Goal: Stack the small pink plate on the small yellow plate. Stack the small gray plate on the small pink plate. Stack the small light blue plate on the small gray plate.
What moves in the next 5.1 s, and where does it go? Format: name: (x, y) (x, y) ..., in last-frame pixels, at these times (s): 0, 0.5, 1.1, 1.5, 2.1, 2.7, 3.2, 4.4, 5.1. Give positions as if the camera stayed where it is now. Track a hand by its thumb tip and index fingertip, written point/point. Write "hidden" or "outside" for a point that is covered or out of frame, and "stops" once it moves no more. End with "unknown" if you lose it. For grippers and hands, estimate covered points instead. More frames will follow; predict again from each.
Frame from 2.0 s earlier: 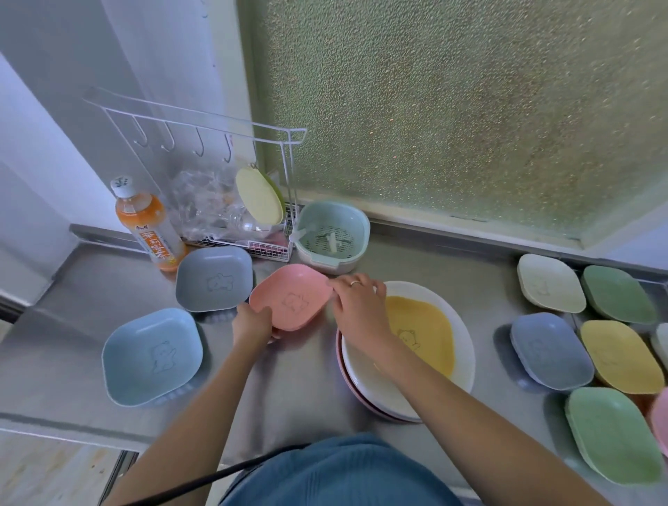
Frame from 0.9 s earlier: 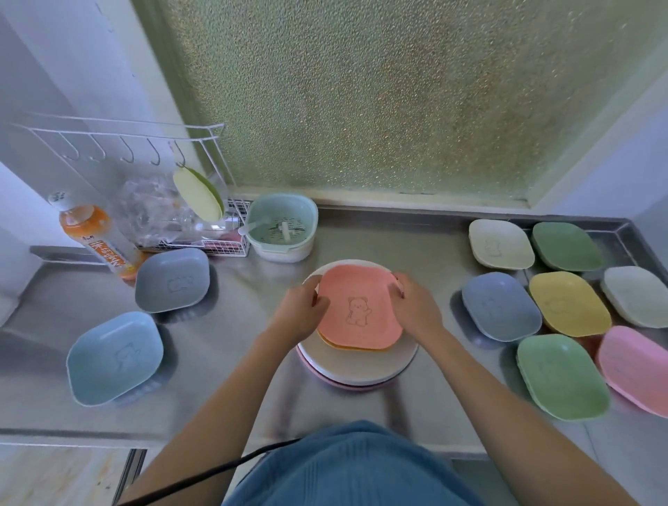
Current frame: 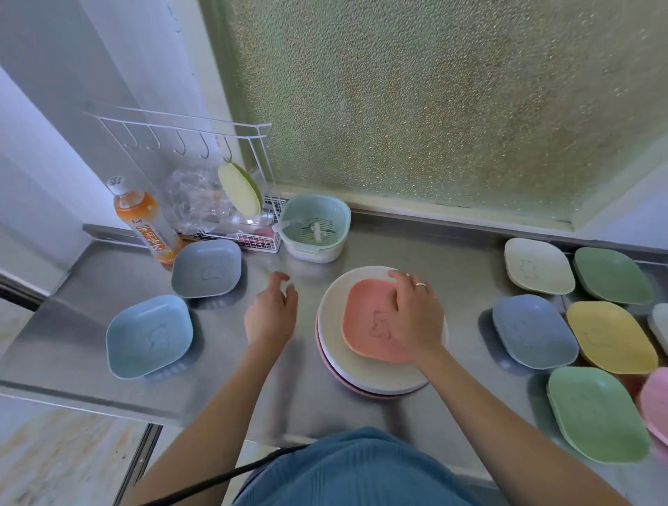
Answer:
small gray square plate: (207, 268) (207, 268) (226, 294) (242, 299) (354, 280) (398, 327) (373, 316) (381, 327) (381, 327)
small light blue square plate: (149, 336) (149, 336) (149, 336) (149, 336) (149, 336) (149, 336) (149, 336) (165, 338) (290, 292)
left hand: (289, 284)/(286, 277) (207, 303)/(206, 297) (191, 290)/(183, 291) (205, 287)/(200, 293) (320, 248)/(313, 253) (370, 287)/(367, 292) (333, 283)/(328, 295) (122, 361)/(115, 358) (233, 277)/(234, 284)
right hand: (396, 291)/(393, 273) (254, 299)/(238, 284) (246, 285)/(256, 302) (280, 287)/(278, 270) (396, 263)/(394, 245) (445, 321)/(444, 293) (409, 296)/(403, 274) (194, 338)/(190, 332) (316, 265)/(309, 257)

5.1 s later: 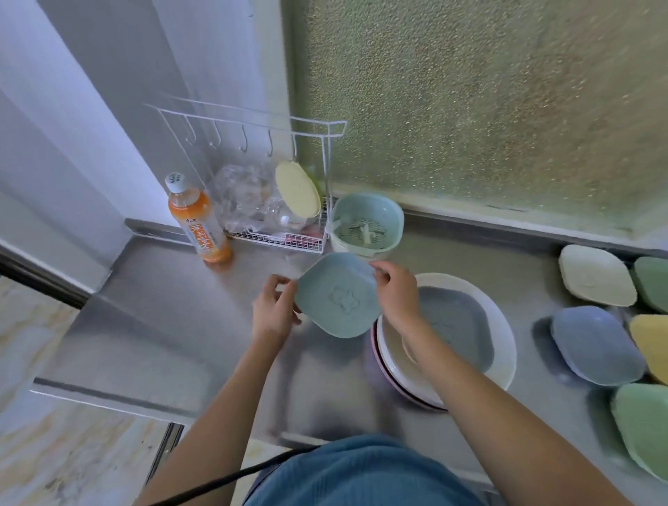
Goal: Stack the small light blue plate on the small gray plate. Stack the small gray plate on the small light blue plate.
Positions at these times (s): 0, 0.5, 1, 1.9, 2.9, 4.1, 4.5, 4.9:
small light blue square plate: (339, 295) (434, 312) (425, 330) (465, 321) (465, 321) hidden hidden hidden
small blue-gray square plate: (597, 345) (597, 345) (597, 345) (597, 345) (590, 343) (515, 320) (528, 323) (528, 323)
small light green square plate: (643, 428) (643, 428) (643, 428) (643, 428) (643, 428) (643, 428) (659, 435) (629, 386)
stack of large round plates: (444, 342) (444, 342) (444, 342) (483, 335) (547, 350) stops
left hand: (294, 283)/(294, 290) (418, 265)/(419, 278) (414, 298)/(416, 293) (445, 292)/(432, 276) (473, 289)/(466, 280) (472, 292)/(475, 271) (455, 294)/(451, 289) (458, 305)/(460, 292)
right hand: (377, 271)/(368, 262) (494, 308)/(491, 282) (500, 329)/(505, 297) (548, 321)/(539, 307) (599, 388)/(581, 377) (558, 339)/(557, 307) (603, 409)/(628, 405) (628, 409)/(621, 387)

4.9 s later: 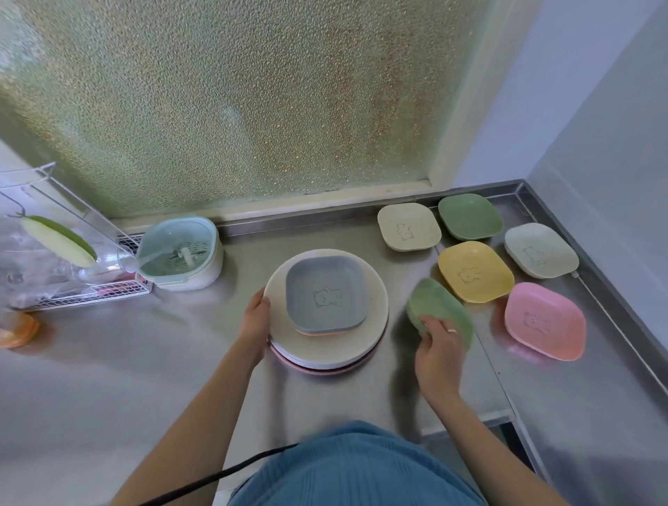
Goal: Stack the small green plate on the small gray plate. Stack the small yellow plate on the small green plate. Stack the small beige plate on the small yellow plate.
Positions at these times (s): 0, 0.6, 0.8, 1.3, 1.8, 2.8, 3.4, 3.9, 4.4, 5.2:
small light green square plate: (440, 314) (380, 285) (375, 287) (376, 289) (376, 289) hidden hidden hidden hidden hidden
small yellow square plate: (476, 271) (476, 271) (476, 271) (478, 268) (465, 277) (377, 285) (372, 288) (377, 290) (403, 283) (403, 283)
small beige square plate: (409, 226) (409, 226) (409, 226) (409, 226) (409, 226) (409, 226) (409, 226) (409, 226) (409, 226) (430, 194)
stack of large round plates: (327, 312) (327, 312) (327, 312) (327, 312) (327, 312) (327, 312) (327, 312) (370, 308) (393, 305) (388, 310)
left hand: (268, 299)/(275, 285) (314, 297)/(323, 278) (313, 294)/(320, 278) (334, 265)/(334, 253) (335, 268)/(342, 260) (332, 259)/(336, 251) (335, 268)/(342, 249) (316, 276)/(324, 269) (346, 269)/(350, 258) (355, 267)/(355, 255)
right hand: (428, 336)/(421, 319) (395, 323)/(379, 315) (380, 324)/(368, 317) (452, 278)/(452, 265) (466, 301)/(453, 297) (397, 317)/(388, 312) (391, 281)/(396, 262) (423, 272)/(418, 265) (448, 236)/(446, 232) (457, 215)/(451, 217)

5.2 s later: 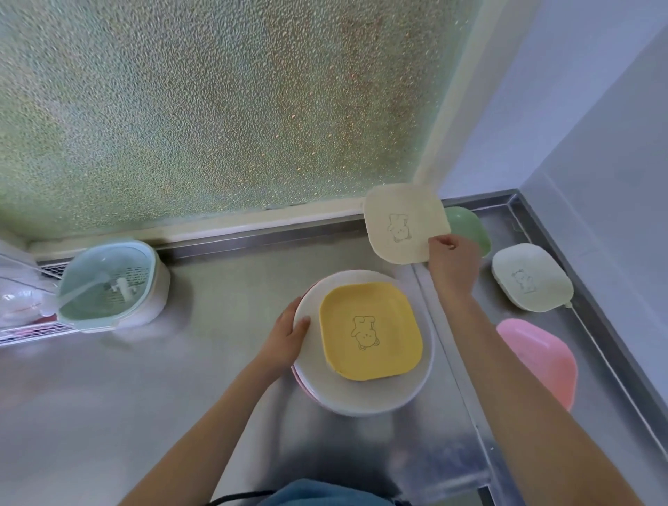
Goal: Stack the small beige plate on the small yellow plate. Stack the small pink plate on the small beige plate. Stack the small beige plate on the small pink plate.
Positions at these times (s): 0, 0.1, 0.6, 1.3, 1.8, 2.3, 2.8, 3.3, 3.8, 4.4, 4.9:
small beige square plate: (405, 222) (395, 238) (370, 321) (369, 324) (433, 303) (437, 306) (437, 306) (437, 306) hidden hidden hidden
small pink square plate: (543, 358) (543, 358) (543, 358) (543, 358) (543, 358) (525, 366) (559, 290) (528, 268) (438, 306) (444, 308) (444, 308)
small off-white square plate: (532, 276) (532, 276) (532, 276) (532, 276) (532, 276) (532, 276) (532, 276) (532, 276) (532, 276) (535, 275) (512, 250)
stack of large round plates: (363, 342) (363, 342) (363, 342) (358, 339) (412, 323) (423, 325) stops
left hand: (314, 311)/(316, 293) (306, 302)/(300, 286) (329, 314)/(324, 278) (313, 302)/(309, 289) (374, 291)/(362, 277) (407, 288)/(388, 270) (420, 277)/(394, 256) (443, 257)/(432, 239) (393, 293)/(400, 255) (400, 281)/(406, 262) (399, 282)/(408, 263)
right hand: (437, 247)/(429, 251) (434, 262)/(426, 250) (416, 341)/(427, 309) (421, 333)/(427, 320) (490, 307)/(486, 297) (573, 374)/(569, 355) (615, 289)/(609, 269) (601, 244)/(594, 223) (472, 274)/(457, 257) (506, 289)/(511, 275) (520, 289)/(509, 280)

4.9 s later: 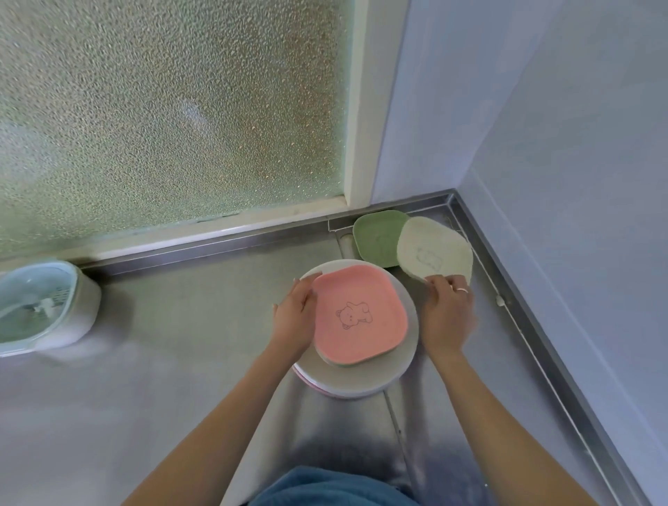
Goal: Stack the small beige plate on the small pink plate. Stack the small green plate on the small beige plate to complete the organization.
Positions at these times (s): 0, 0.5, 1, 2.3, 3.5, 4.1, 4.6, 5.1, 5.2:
small off-white square plate: (434, 251) (356, 297) (356, 311) (356, 314) hidden hidden hidden hidden hidden
small green square plate: (378, 238) (378, 238) (378, 238) (370, 232) (354, 306) (360, 306) (362, 308) (281, 306) (254, 301)
stack of large round plates: (355, 330) (355, 330) (355, 330) (355, 330) (355, 330) (354, 329) (354, 328) (280, 326) (253, 323)
left hand: (310, 290)/(324, 270) (305, 266)/(323, 264) (313, 287)/(325, 283) (305, 274)/(325, 280) (310, 300)/(305, 273) (291, 319)/(281, 294) (295, 339)/(284, 306) (218, 339)/(204, 309) (190, 337)/(176, 308)
right hand: (438, 290)/(429, 282) (371, 344)/(365, 340) (417, 269)/(405, 261) (410, 219)/(402, 188) (390, 276)/(369, 251) (419, 278)/(417, 270) (408, 303)/(396, 294) (331, 291)/(320, 285) (307, 288)/(299, 281)

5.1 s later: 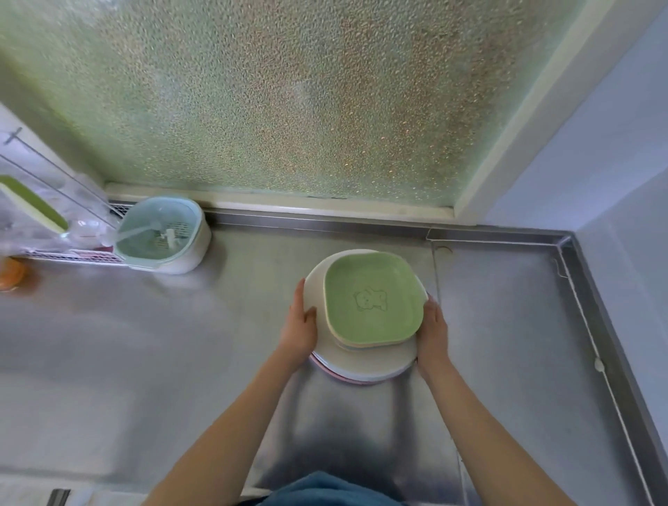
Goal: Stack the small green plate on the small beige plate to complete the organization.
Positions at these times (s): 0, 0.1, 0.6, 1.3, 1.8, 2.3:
small green square plate: (373, 298) (349, 286) (257, 249) (245, 243) stops
stack of large round plates: (364, 317) (340, 306) (256, 271) (244, 271) stops
left hand: (310, 311)/(302, 280) (285, 301)/(277, 271) (210, 266)/(202, 238) (195, 250)/(197, 234) (189, 228)/(202, 223) (199, 220)/(210, 207)
right hand: (427, 299)/(413, 290) (403, 289)/(392, 279) (315, 249)/(308, 243) (282, 204)/(282, 202) (287, 226)/(278, 228) (277, 222)/(272, 210)

